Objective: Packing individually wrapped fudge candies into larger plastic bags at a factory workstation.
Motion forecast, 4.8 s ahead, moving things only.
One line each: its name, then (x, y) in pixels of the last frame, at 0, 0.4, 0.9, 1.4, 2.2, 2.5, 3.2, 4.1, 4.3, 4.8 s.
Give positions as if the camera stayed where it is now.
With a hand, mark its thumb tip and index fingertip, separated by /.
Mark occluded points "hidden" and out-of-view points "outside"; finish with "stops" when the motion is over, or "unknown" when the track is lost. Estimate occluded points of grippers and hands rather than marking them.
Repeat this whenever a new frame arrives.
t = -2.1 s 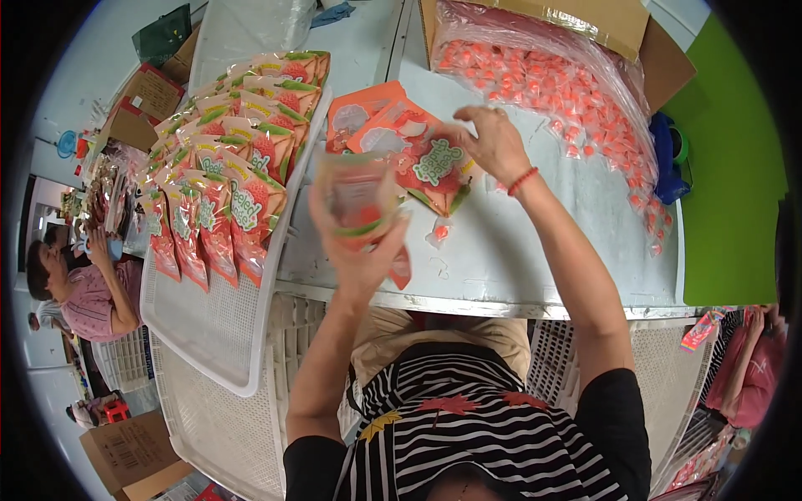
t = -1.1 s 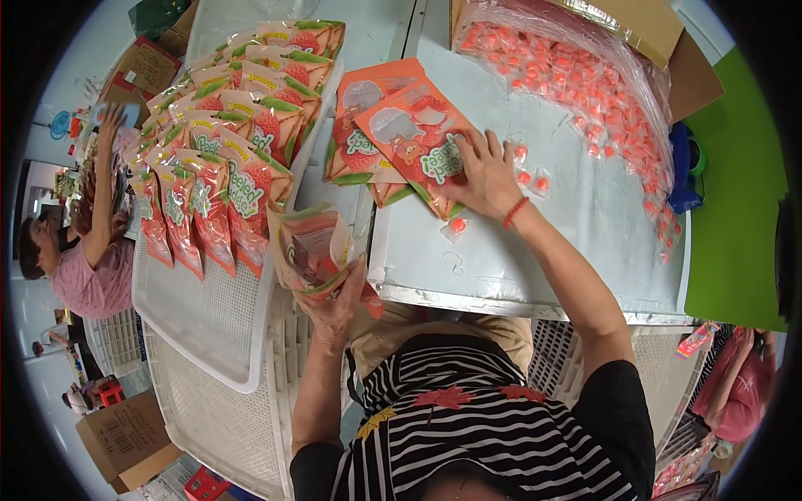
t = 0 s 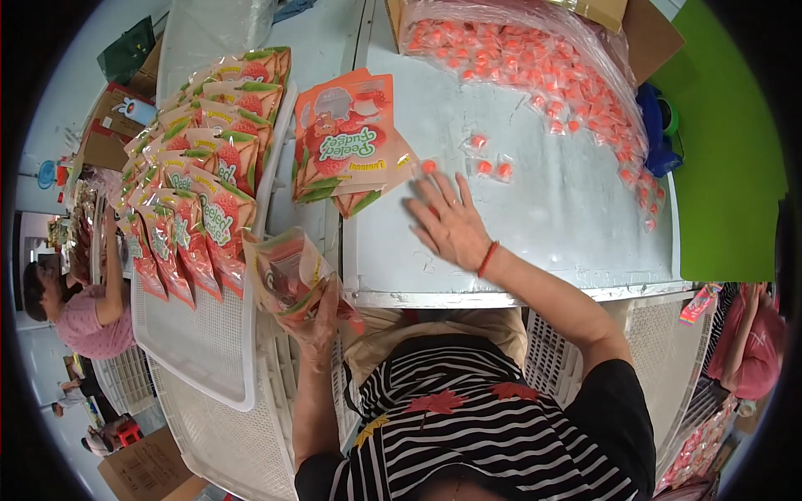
pink Peeled Fudge pouch: (294, 282) (316, 276) (380, 227) (391, 199) (401, 199) (411, 215) (385, 278) (394, 278) (396, 283) (391, 289)
handful of wrapped pink candies: (486, 160) (485, 154) (484, 144) (500, 137) hidden hidden hidden hidden hidden hidden
left hand: (330, 287)/(288, 270) (349, 281)/(291, 258) (407, 239)/(338, 195) (422, 224)/(364, 169) (426, 212)/(372, 164) (432, 211)/(353, 152) (363, 221)/(383, 213) (357, 240)/(369, 223) (352, 236)/(359, 216) (375, 243)/(380, 228)
right hand: (416, 230)/(411, 203) (458, 184)/(464, 154) (448, 163)/(460, 137) (496, 106)/(499, 122) (418, 165)/(417, 161) (409, 206)/(414, 192) (432, 304)/(435, 260) (448, 239)/(447, 215) (435, 244)/(442, 215) (403, 258)/(421, 237)

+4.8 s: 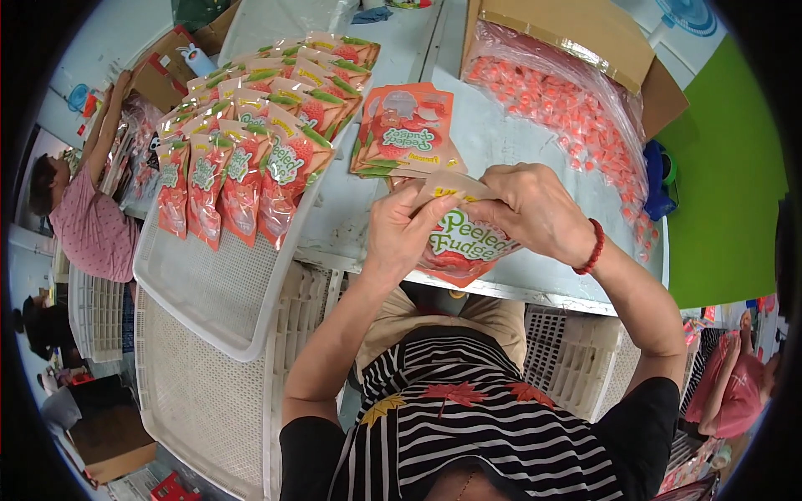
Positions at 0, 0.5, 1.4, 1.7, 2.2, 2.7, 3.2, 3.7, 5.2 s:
pink Peeled Fudge pouch: (461, 233) (391, 224) (257, 183) (259, 185) (263, 196) stops
pink Peeled Fudge pouch: (411, 128) (411, 128) (411, 128) (411, 128) (411, 128) (433, 128) (483, 159) (483, 168) (528, 231)
left hand: (448, 201)/(452, 192) (386, 174)/(387, 167) (292, 238)/(254, 214) (285, 234)/(253, 216) (391, 183)/(392, 168) (425, 166)/(426, 157) (491, 209)/(476, 204) (494, 203)/(487, 200) (541, 292)/(564, 235)
right hand: (473, 212)/(487, 201) (464, 204)/(475, 192) (282, 164)/(291, 141) (340, 132)/(343, 111) (508, 213)/(507, 209) (504, 221)/(504, 216) (519, 206)/(520, 202) (518, 209)/(516, 205) (539, 220)/(521, 206)

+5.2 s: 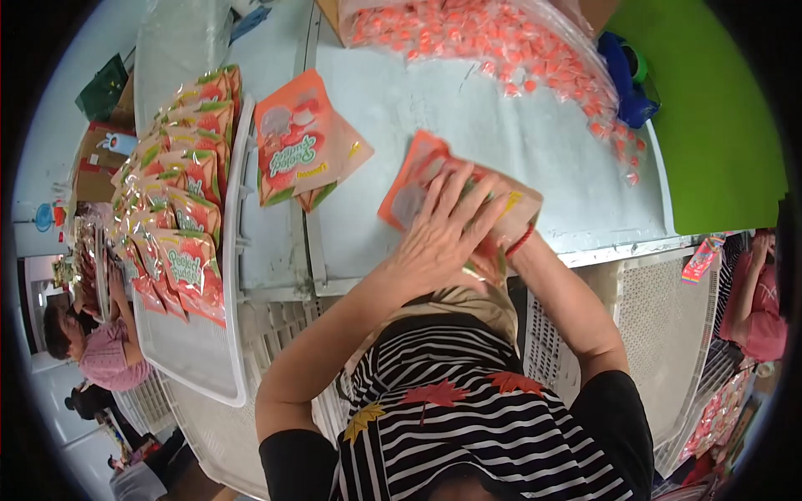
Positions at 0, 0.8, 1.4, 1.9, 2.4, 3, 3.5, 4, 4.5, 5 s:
pink Peeled Fudge pouch: (457, 200) (421, 223) (382, 200) (346, 216) (322, 220) (297, 242) (302, 229) (287, 235) (296, 226) (296, 230)
handful of wrapped pink candies: hidden hidden hidden (450, 64) (450, 150) (450, 150) (415, 167) (384, 179) stops
handful of wrapped pink candies: hidden hidden hidden hidden hidden hidden hidden (455, 49) (463, 102) (459, 108)
left hand: (491, 269)/(499, 196) (468, 243)/(463, 187) (409, 218)/(401, 165) (362, 245)/(317, 202) (341, 244)/(288, 209) (319, 256)/(259, 232) (327, 244)/(268, 216) (308, 253)/(252, 230) (316, 244)/(266, 214) (316, 247)/(261, 220)
right hand: (472, 179)/(446, 168) (449, 235)/(433, 225) (446, 173)/(432, 174) (430, 78)/(439, 58) (533, 116)/(519, 109) (519, 134)/(516, 118) (398, 182)/(399, 145) (426, 66)/(440, 43) (467, 110)/(471, 85) (475, 85)/(468, 76)

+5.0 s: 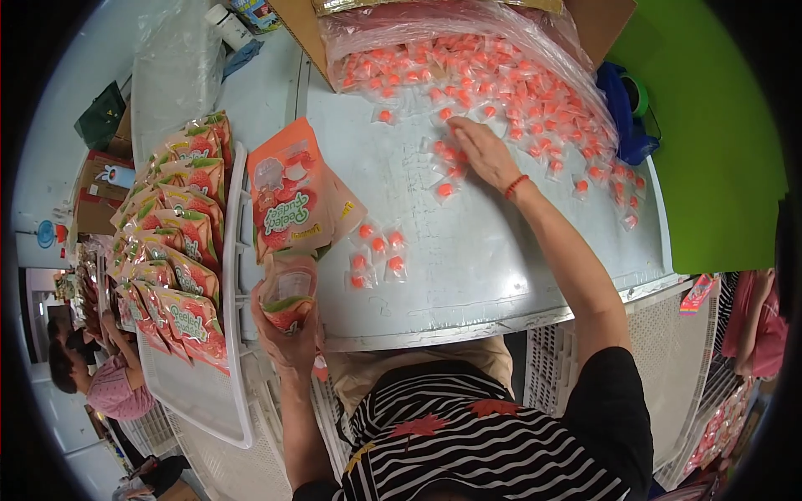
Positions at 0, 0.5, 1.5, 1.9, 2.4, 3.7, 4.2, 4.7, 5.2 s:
pink Peeled Fudge pouch: (289, 296) (291, 296) (288, 293) (286, 295) (291, 297) (282, 304) (376, 275) (366, 262) (363, 262)
handful of wrapped pink candies: (447, 163) (419, 178) (392, 232) stops
handful of wrapped pink candies: hidden hidden (479, 153) (495, 158) (490, 166) (494, 207) (480, 201) (428, 206) (411, 231)
left hand: (310, 307)/(255, 284) (313, 307)/(261, 282) (311, 306)/(261, 284) (312, 308)/(263, 286) (316, 308)/(265, 285) (304, 314)/(258, 296) (385, 291)/(345, 250) (406, 269)/(360, 225) (401, 268)/(352, 224)
right hand: (463, 134)/(456, 123) (420, 190)/(414, 164) (490, 163)/(492, 141) (548, 144)/(542, 135) (476, 189)/(476, 164) (496, 177)/(494, 142) (470, 203)/(471, 192) (445, 167)/(422, 161) (413, 199)/(407, 200)

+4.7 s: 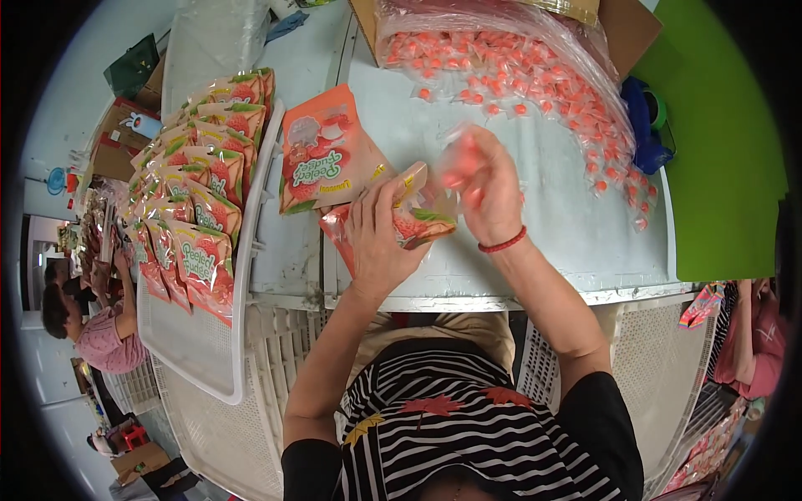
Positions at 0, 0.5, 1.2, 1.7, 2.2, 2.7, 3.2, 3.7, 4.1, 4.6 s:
pink Peeled Fudge pouch: (395, 219) (391, 218) (305, 219) (315, 240) (357, 220) (371, 205) (382, 199) (364, 173) (251, 219) (264, 246)
handful of wrapped pink candies: (420, 198) (420, 198) (420, 198) (414, 203) (451, 155) (435, 152) (440, 157) hidden hidden hidden
handful of wrapped pink candies: (464, 169) (443, 193) hidden hidden hidden hidden hidden hidden hidden hidden
left hand: (430, 233)/(396, 180) (426, 231)/(388, 178) (341, 235)/(274, 204) (342, 254)/(278, 225) (393, 233)/(351, 185) (413, 218)/(371, 169) (422, 210)/(384, 162) (409, 191)/(352, 142) (291, 227)/(241, 217) (292, 255)/(246, 248)
right hand: (484, 135)/(463, 128) (450, 162)/(444, 164) (496, 191)/(509, 171) (408, 212)/(414, 180) (443, 139)/(439, 137) (433, 137)/(424, 138) (435, 146)/(434, 137) (385, 124)/(388, 120) (473, 253)/(489, 221) (365, 236)/(369, 199)

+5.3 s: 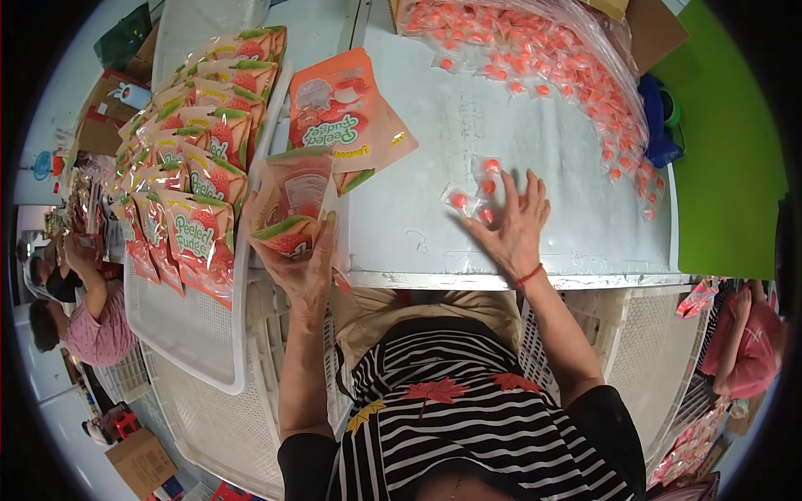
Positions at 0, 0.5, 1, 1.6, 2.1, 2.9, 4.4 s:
pink Peeled Fudge pouch: (296, 210) (381, 179) (409, 154) (387, 143) (412, 196) (401, 208) (362, 221)
handful of wrapped pink candies: (477, 195) (459, 173) (472, 95) hidden hidden hidden hidden
left hand: (319, 221)/(276, 212) (403, 208)/(331, 155) (445, 175)/(390, 122) (426, 152)/(370, 116) (402, 138)/(404, 118) (372, 160)/(382, 156) (321, 145)/(327, 162)
right hand: (466, 219)/(504, 172) (448, 171)/(452, 163) (470, 65)/(461, 63) (399, 152)/(414, 116) (446, 169)/(451, 155) (460, 168)/(467, 153) (416, 191)/(422, 186)

